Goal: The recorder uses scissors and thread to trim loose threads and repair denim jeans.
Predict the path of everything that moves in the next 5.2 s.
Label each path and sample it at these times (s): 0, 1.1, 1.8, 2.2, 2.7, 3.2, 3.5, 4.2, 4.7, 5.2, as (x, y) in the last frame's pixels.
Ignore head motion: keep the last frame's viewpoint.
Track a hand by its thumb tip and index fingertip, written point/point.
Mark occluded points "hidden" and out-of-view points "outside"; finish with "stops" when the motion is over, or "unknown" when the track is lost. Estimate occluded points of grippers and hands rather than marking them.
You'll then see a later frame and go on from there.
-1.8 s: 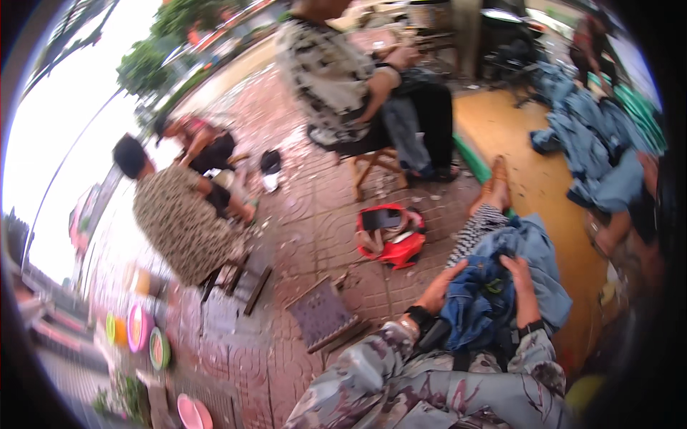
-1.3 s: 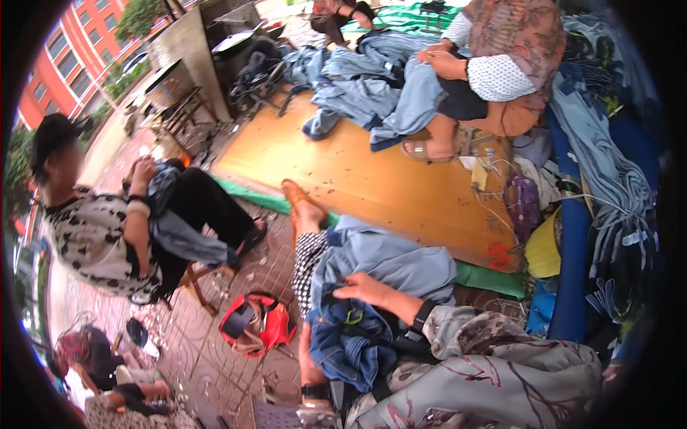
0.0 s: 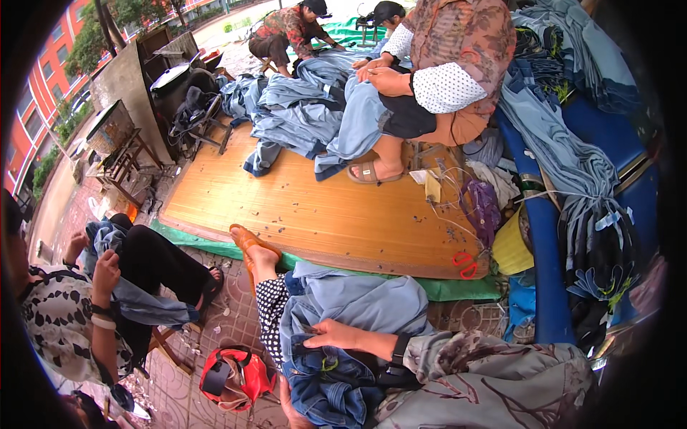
left hand: (280, 381)/(304, 371) (285, 381)/(306, 369) (290, 371)/(304, 363) (287, 372)/(302, 363) (286, 376)/(298, 364) stops
right hand: (304, 344)/(303, 346) (306, 347)/(302, 347) (318, 329)/(314, 329) (312, 326)/(309, 326) unknown

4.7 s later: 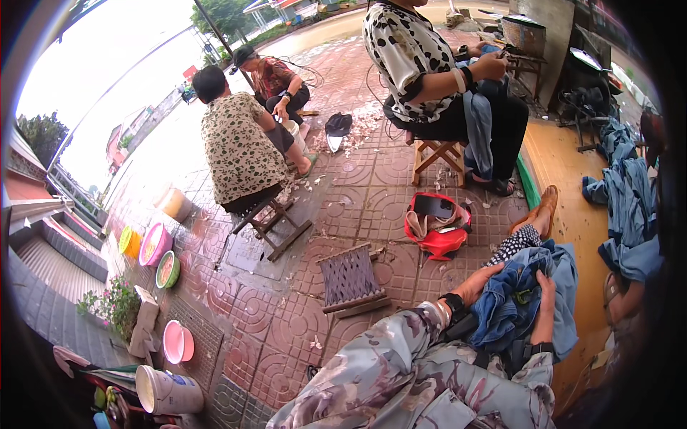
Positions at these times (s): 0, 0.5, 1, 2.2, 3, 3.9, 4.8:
blue denim jeans: (514, 296) (515, 295) (513, 296) (525, 291) (525, 282) (520, 280) (515, 301)
small thread snips: hidden hidden hidden (558, 280) (536, 305) (551, 292) (539, 285)
left hand: (504, 263)/(513, 271) (503, 263)/(513, 270) (492, 269)/(497, 270) (510, 266)/(512, 257) (501, 258)/(503, 247) (497, 250)/(500, 244) (496, 273)/(492, 277)
right hand: (540, 272)/(535, 270) (540, 271)/(534, 271) (535, 273)/(530, 269) (546, 280)/(543, 277) (533, 296)/(539, 292) (539, 291)/(543, 285) (531, 283)/(527, 282)

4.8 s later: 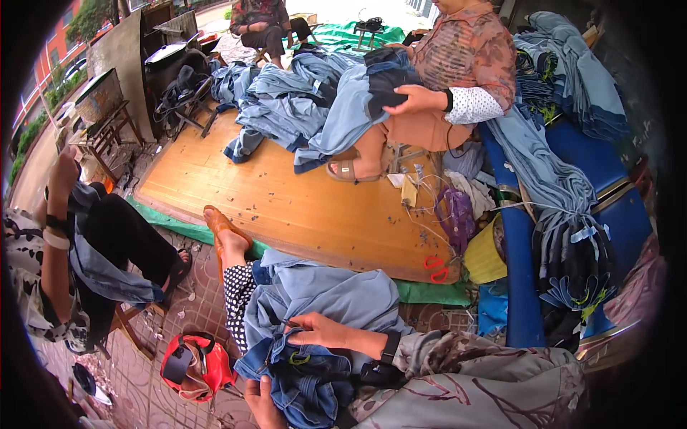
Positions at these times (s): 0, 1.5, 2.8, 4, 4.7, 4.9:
blue denim jeans: (304, 359) (303, 345) (299, 357) stops

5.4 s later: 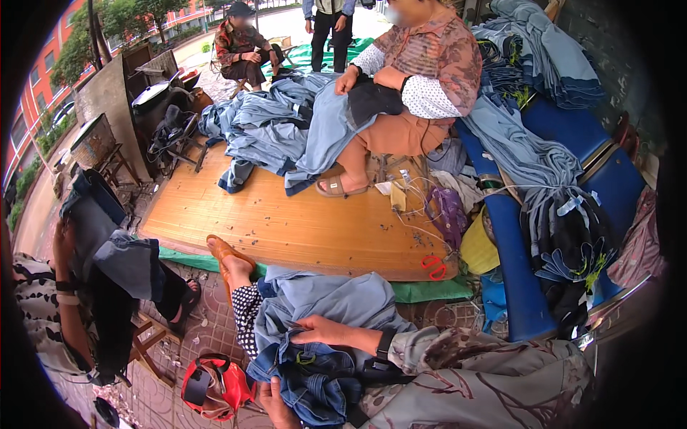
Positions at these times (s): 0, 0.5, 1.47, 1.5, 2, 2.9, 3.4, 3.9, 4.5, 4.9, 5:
blue denim jeans: (307, 359) (307, 359) (308, 360) (308, 360) (307, 359) (310, 354) (307, 351) stops
left hand: (273, 380)/(276, 376) (272, 381)/(277, 377) (273, 380)/(280, 375) (272, 379)/(280, 375) (272, 380)/(277, 375) (275, 387)/(279, 384) (285, 365)/(292, 366) stops

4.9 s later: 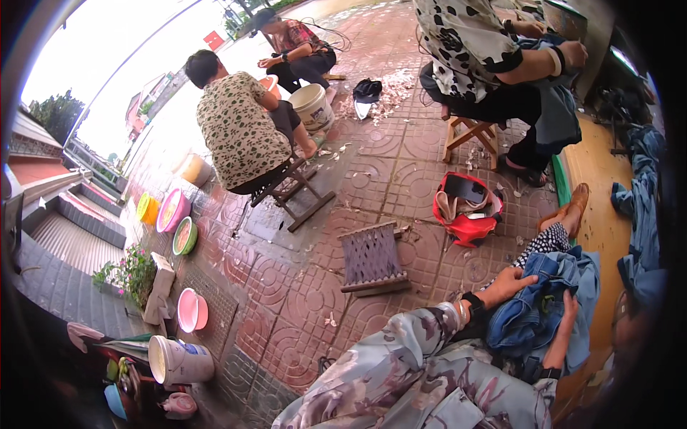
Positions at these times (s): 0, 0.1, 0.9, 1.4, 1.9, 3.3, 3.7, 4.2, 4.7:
blue denim jeans: (539, 300) (536, 300) (532, 305) (529, 298) (523, 296) (525, 293) stops
left hand: (532, 279)/(523, 285) (532, 280)/(522, 286) (515, 275)/(515, 272) (524, 265)/(521, 273) (513, 269)/(512, 269) (526, 262)/(521, 271) stops
right hand: (568, 294)/(567, 290) (567, 293)/(564, 287) (552, 288)/(547, 286) (590, 305)/(585, 302) (581, 334)/(578, 331) (567, 306)/(564, 306) (565, 302)/(563, 301) stops

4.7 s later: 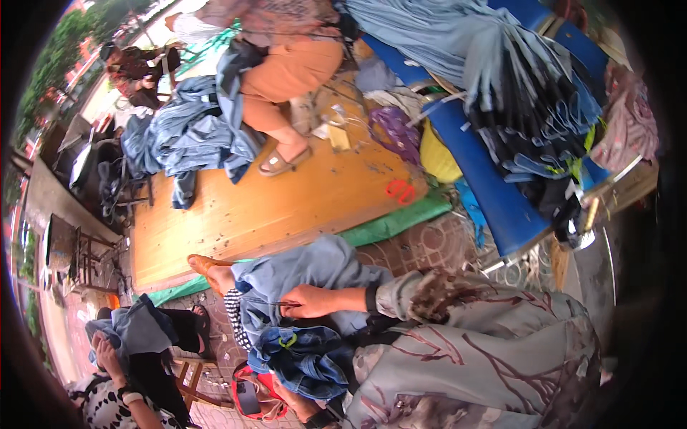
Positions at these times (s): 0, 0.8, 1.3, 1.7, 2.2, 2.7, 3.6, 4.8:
blue denim jeans: (297, 345) (303, 340) (307, 341) (303, 340) (297, 327) (303, 333) (307, 343) (308, 339)
small thread snips: (287, 304) (295, 303) (297, 303) (296, 302) (295, 300) (294, 298) (297, 303) (296, 287)
left hand: (276, 370)/(287, 363) (278, 369)/(288, 363) (281, 370)/(290, 366) (278, 363)/(287, 356) (277, 353)/(281, 346) (289, 379)/(288, 371) (280, 371)/(292, 365) (285, 360)/(299, 358)
right hand: (288, 315)/(288, 313) (296, 313)/(295, 312) (297, 314)/(296, 314) (293, 317)/(291, 316) (289, 311)/(289, 309) (291, 318)/(291, 319) (298, 313)/(296, 313) (295, 298)/(293, 298)

